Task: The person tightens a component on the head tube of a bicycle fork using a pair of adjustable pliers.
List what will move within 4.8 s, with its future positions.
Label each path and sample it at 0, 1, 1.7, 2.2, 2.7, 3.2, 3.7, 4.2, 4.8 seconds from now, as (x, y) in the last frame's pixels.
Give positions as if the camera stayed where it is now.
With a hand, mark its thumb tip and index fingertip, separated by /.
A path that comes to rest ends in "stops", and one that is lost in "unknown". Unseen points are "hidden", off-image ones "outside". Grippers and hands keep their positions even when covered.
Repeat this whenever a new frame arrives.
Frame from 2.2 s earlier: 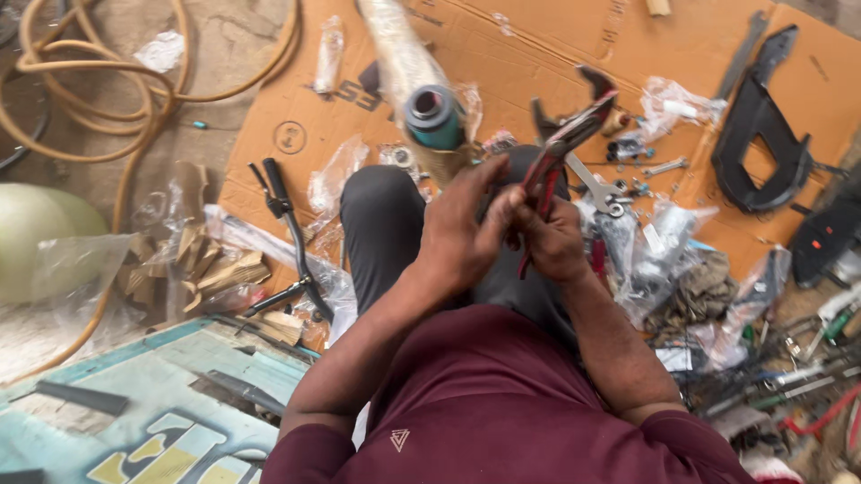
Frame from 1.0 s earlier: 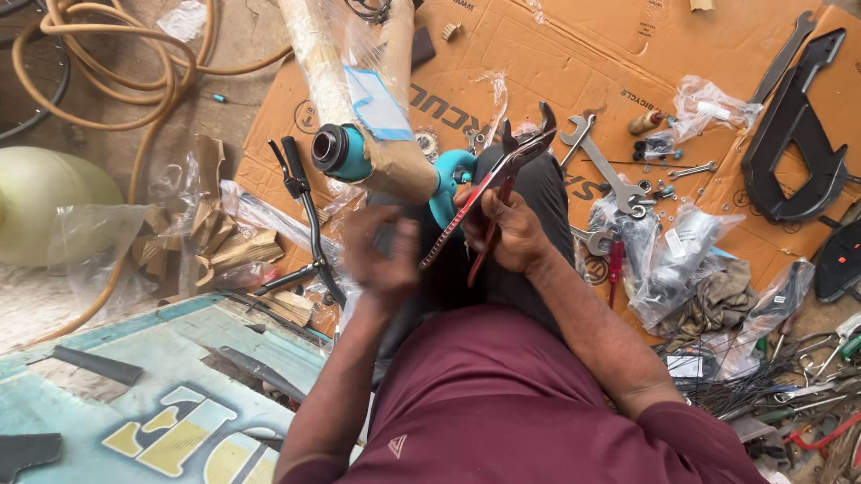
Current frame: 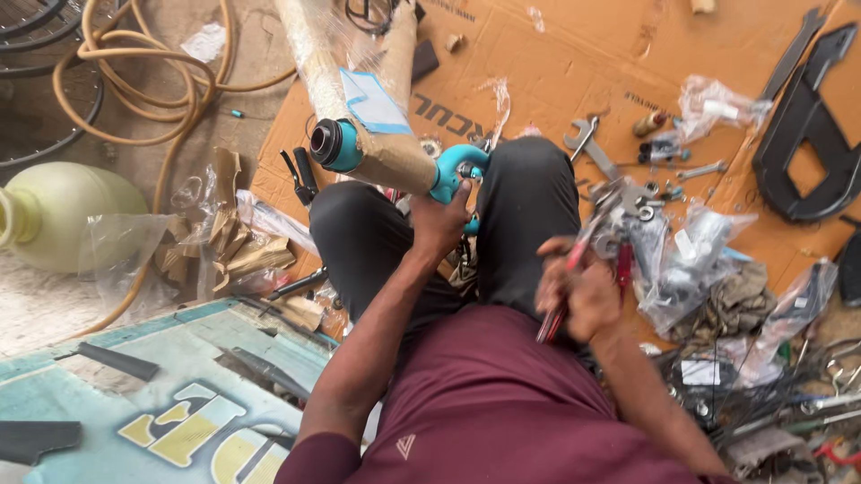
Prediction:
red-handled adjustable pliers: (581, 249) (570, 169) (497, 46) (468, 41) (469, 40) (458, 35) (462, 44) (454, 35) (444, 29)
wrapped teal bicycle frame with fork: (377, 153) (453, 106) (421, 111) (428, 111) (435, 119) (374, 95) stops
left hand: (469, 181)/(462, 188) (459, 191)/(448, 157) (443, 178)/(436, 153) (449, 176)/(439, 158) (455, 167)/(443, 161) (425, 97)/(347, 24) (429, 78)/(360, 26) (417, 70)/(329, 30) (425, 78)/(336, 26)
right hand: (555, 262)/(546, 242) (561, 230)/(553, 199) (559, 80)/(525, 19) (545, 49)/(490, 5) (560, 11)/outside (561, 11)/(482, 9) (548, 14)/outside (519, 5)/outside outside

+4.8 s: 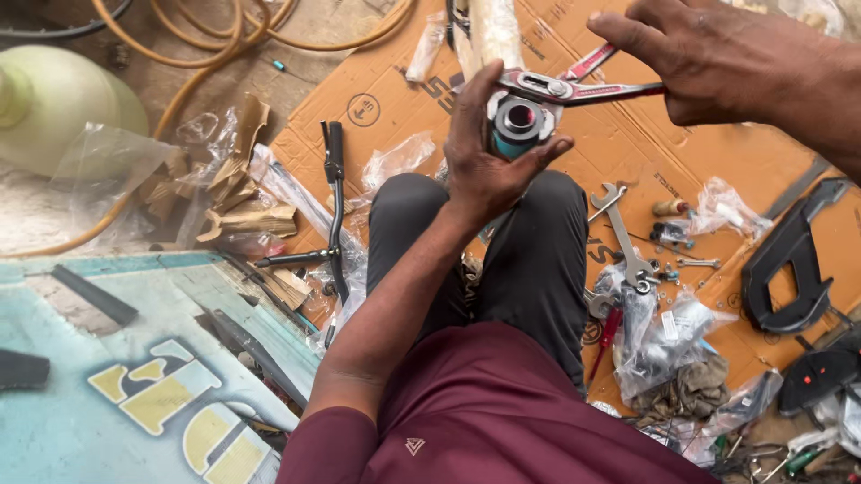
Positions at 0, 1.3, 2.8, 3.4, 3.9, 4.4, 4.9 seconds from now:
red-handled adjustable pliers: (576, 90) (595, 95) (593, 95) (594, 92) (593, 97) (613, 61) (610, 39)
wrapped teal bicycle frame with fork: (513, 142) (523, 157) (526, 160) (527, 155) (518, 152) (536, 129) (530, 114)
left hand: (566, 146)/(497, 59) (533, 202)/(515, 191) (536, 202)/(517, 191) (536, 201)/(517, 191) (535, 209)/(521, 177) (554, 187)/(535, 159) (537, 198)/(494, 157)
right hand: (681, 80)/(611, 23) (679, 108)/(626, 52) (681, 81)/(606, 42) (680, 77)/(601, 41) (678, 89)/(617, 53) (701, 65)/(643, 27) (707, 13)/outside

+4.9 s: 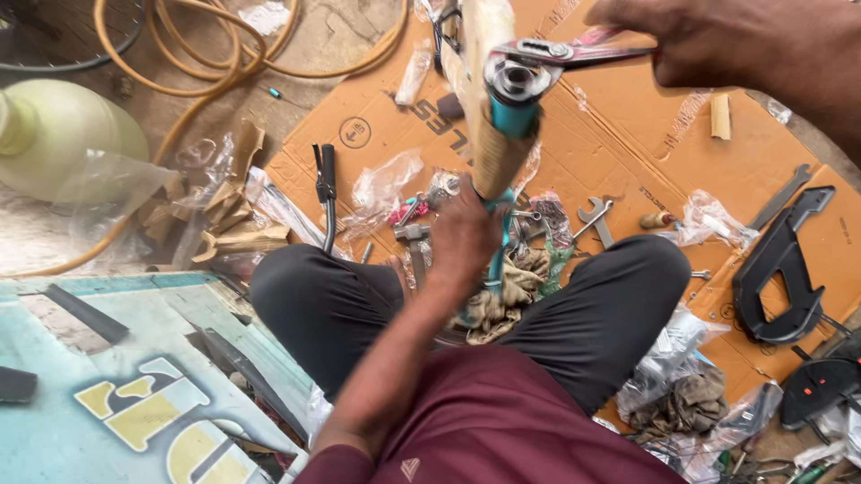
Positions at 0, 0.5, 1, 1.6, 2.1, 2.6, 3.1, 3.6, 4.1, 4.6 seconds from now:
red-handled adjustable pliers: (579, 55) (579, 36) (625, 134) (575, 118) (576, 101) (600, 75) (636, 138) (619, 156) (588, 134) (598, 133)
wrapped teal bicycle frame with fork: (509, 126) (546, 152) (503, 168) (505, 160) (510, 145) (504, 138) (494, 126) (526, 187) (515, 177) (524, 184)
left hand: (518, 206)/(476, 168) (527, 210)/(511, 191) (501, 213)/(495, 192) (501, 217)/(496, 195) (518, 210)/(486, 183) (537, 189)/(506, 170) (527, 215)/(515, 199) (525, 245)/(510, 216) (518, 235)/(506, 217) (519, 236)/(508, 212)
right hand: (665, 30)/(639, 15) (599, 81)/(583, 74) (625, 179)/(614, 151) (651, 124)/(584, 88) (657, 115)/(595, 76) (670, 104)/(628, 58) (624, 180)/(616, 166) (623, 218)/(611, 182) (665, 154)/(617, 100) (694, 145)/(632, 93)

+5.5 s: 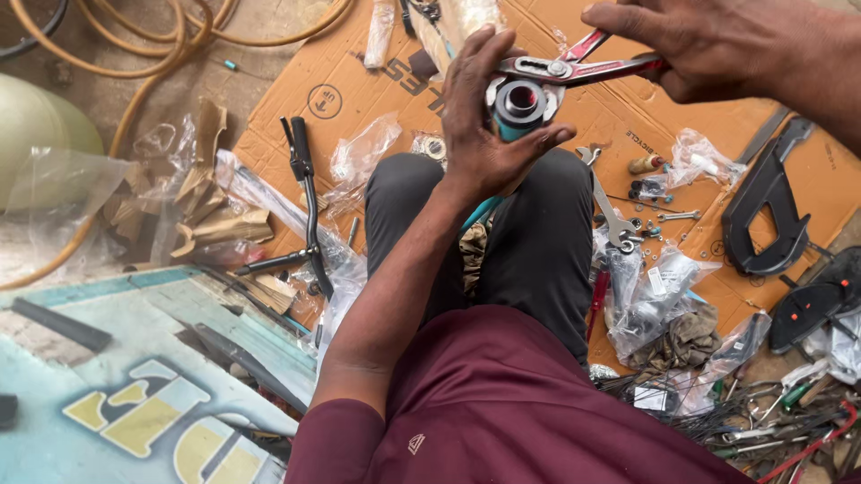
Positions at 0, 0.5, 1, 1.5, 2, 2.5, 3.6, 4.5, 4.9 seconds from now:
red-handled adjustable pliers: (579, 70) (570, 65) (583, 116) (572, 62) (585, 103) (591, 116) (572, 63) (586, 95) (578, 80)
left hand: (569, 135)/(502, 37) (567, 123)/(501, 38) (564, 141)/(496, 42) (563, 124)/(489, 43) (567, 129)/(498, 41) (566, 128)/(499, 43) (567, 130)/(499, 44) (565, 118)/(507, 39) (566, 117)/(503, 35)
right hand: (643, 69)/(599, 12) (627, 65)/(587, 16) (660, 143)/(664, 98) (648, 48)/(572, 15) (668, 133)/(645, 67) (655, 154)/(646, 99) (629, 65)/(591, 27) (684, 116)/(641, 56) (695, 53)/(623, 9)

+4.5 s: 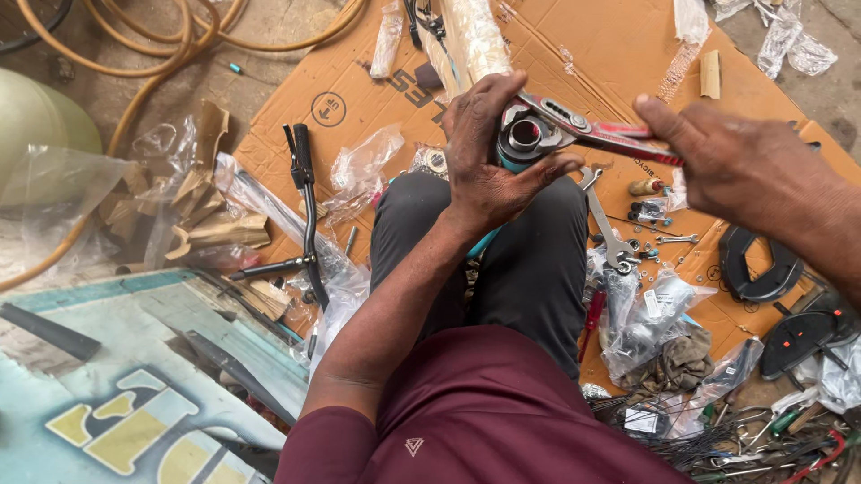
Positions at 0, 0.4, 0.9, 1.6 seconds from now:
red-handled adjustable pliers: (592, 133) (585, 118) (578, 104) (584, 96)
right hand: (687, 162)/(649, 101) (701, 103)/(635, 57) (673, 92)/(613, 37) (678, 68)/(601, 33)

